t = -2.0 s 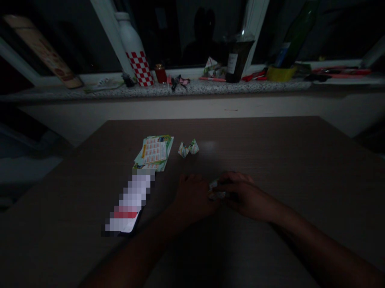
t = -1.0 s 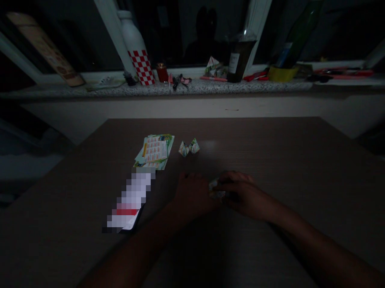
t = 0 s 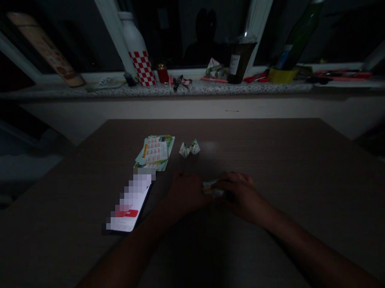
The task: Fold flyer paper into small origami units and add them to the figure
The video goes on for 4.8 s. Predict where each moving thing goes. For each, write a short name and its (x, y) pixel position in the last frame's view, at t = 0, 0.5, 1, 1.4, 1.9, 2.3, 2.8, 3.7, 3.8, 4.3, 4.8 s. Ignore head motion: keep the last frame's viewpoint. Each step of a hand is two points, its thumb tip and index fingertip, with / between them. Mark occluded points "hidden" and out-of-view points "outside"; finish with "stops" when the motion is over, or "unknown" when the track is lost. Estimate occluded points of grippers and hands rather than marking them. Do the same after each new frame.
triangular folded flyer paper: (212, 189) (212, 190) (209, 190) (211, 191) (211, 190) hidden hidden (225, 185) (222, 190) (221, 192) (215, 188)
left hand: (213, 195)/(200, 193) (209, 192)/(198, 192) (193, 188)/(192, 189) (203, 198)/(207, 188) (206, 192)/(207, 192) (208, 197)/(209, 195) (208, 197)/(208, 196) (190, 187)/(191, 188) (198, 188)/(200, 185) (219, 192)/(219, 194) (208, 182)/(212, 184)
right hand: (220, 199)/(211, 188) (219, 200)/(210, 190) (219, 200)/(210, 190) (219, 203)/(210, 191) (217, 196)/(212, 193) (215, 199)/(212, 199) (215, 197)/(212, 201) (233, 180)/(231, 182) (231, 183)/(229, 185) (226, 190)/(227, 194) (229, 188)/(230, 192)

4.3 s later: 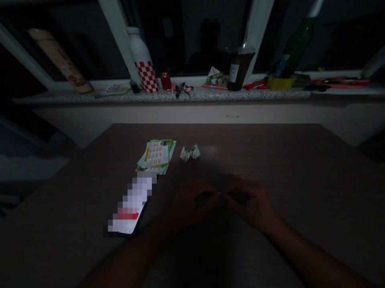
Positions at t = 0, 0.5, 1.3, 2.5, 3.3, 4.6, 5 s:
left hand: (217, 197)/(217, 198) (207, 187)/(211, 188) (207, 196)/(213, 186) (214, 209)/(218, 199) (214, 199)/(214, 199) (211, 197)/(212, 197) (211, 197)/(211, 196)
right hand: (224, 194)/(225, 198) (228, 192)/(228, 196) (225, 192)/(222, 194) (220, 211)/(213, 198) (220, 199)/(214, 198) stops

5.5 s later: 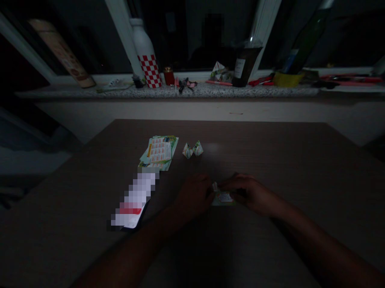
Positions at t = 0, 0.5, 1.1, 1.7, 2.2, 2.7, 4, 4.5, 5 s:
triangular folded flyer paper: (220, 196) (223, 194) (217, 197) (219, 195) (219, 192) (223, 184) (226, 181) stops
left hand: (214, 194)/(212, 193) (230, 194)/(213, 191) (205, 197)/(198, 191) (208, 194)/(208, 187) (215, 197)/(214, 187) (214, 185)/(211, 178) (214, 181)/(215, 188) (215, 186)/(210, 197) (214, 183)/(206, 201)
right hand: (230, 194)/(217, 190) (232, 195)/(218, 190) (233, 194)/(218, 188) (231, 194)/(219, 187) (222, 195)/(215, 183) (223, 185)/(225, 173) (226, 180)/(230, 172) (226, 183)/(230, 171) (229, 182)/(232, 170)

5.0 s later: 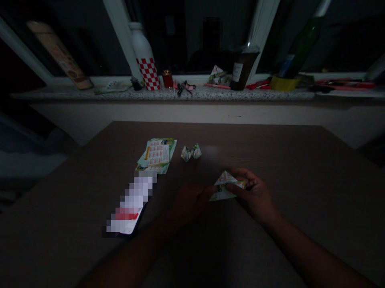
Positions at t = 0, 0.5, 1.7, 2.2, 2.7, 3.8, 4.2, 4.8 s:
triangular folded flyer paper: (226, 186) (221, 189) (211, 191) (213, 193) (213, 192) (217, 197) (221, 201) (222, 201)
left hand: (213, 187)/(205, 205) (219, 194)/(218, 186) (217, 191)/(213, 193) (217, 192)/(217, 193) (217, 191)/(213, 182) (211, 199)/(214, 181) (210, 201)/(212, 193) (210, 211)/(215, 203)
right hand: (228, 186)/(231, 173) (222, 189)/(224, 176) (223, 190)/(220, 193) (224, 192)/(230, 203) (237, 182)/(233, 203) (225, 190)/(214, 184) (224, 193)/(219, 180) (228, 214)/(219, 205)

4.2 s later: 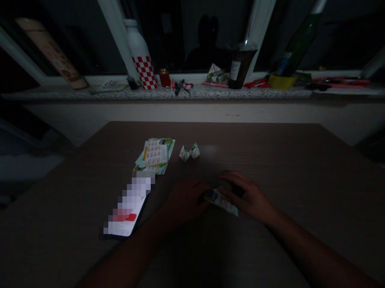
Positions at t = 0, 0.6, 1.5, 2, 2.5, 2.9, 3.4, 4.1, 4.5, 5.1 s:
triangular folded flyer paper: (220, 201) (221, 201) (220, 200) (219, 197) (218, 197) (218, 197) (218, 198) (222, 184) (220, 185) (220, 191)
left hand: (208, 201)/(211, 193) (209, 210)/(214, 203) (214, 210)/(214, 209) (214, 205)/(216, 200) (213, 201)/(217, 192) (213, 199)/(217, 192) (212, 200)/(217, 191) (218, 188)/(219, 193) (217, 190)/(216, 196) (214, 192)/(214, 198)
right hand: (223, 192)/(217, 180) (227, 213)/(218, 205) (229, 210)/(219, 206) (227, 202)/(215, 201) (225, 198)/(215, 196) (227, 198)/(220, 202) (223, 199)/(226, 201) (224, 182)/(232, 176) (223, 184)/(231, 174) (217, 192)/(225, 182)

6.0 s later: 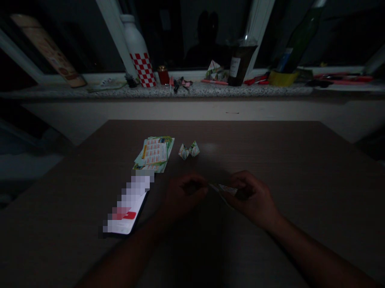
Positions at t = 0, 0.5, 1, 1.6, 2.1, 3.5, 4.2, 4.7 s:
triangular folded flyer paper: (223, 191) (221, 194) (224, 195) (220, 189) (219, 196) (220, 181) (214, 186) (213, 184)
left hand: (207, 190)/(207, 187) (212, 190)/(210, 200) (208, 188)/(207, 184) (212, 187)/(212, 192) (214, 203)/(215, 197) (219, 197)/(216, 210) (221, 202)/(217, 217) (218, 200)/(213, 213)
right hand: (224, 194)/(229, 186) (221, 197)/(227, 188) (225, 198)/(226, 188) (230, 194)/(224, 189) (228, 197)/(223, 196) (221, 200)/(224, 211) (220, 201)/(228, 203) (219, 204)/(227, 205)

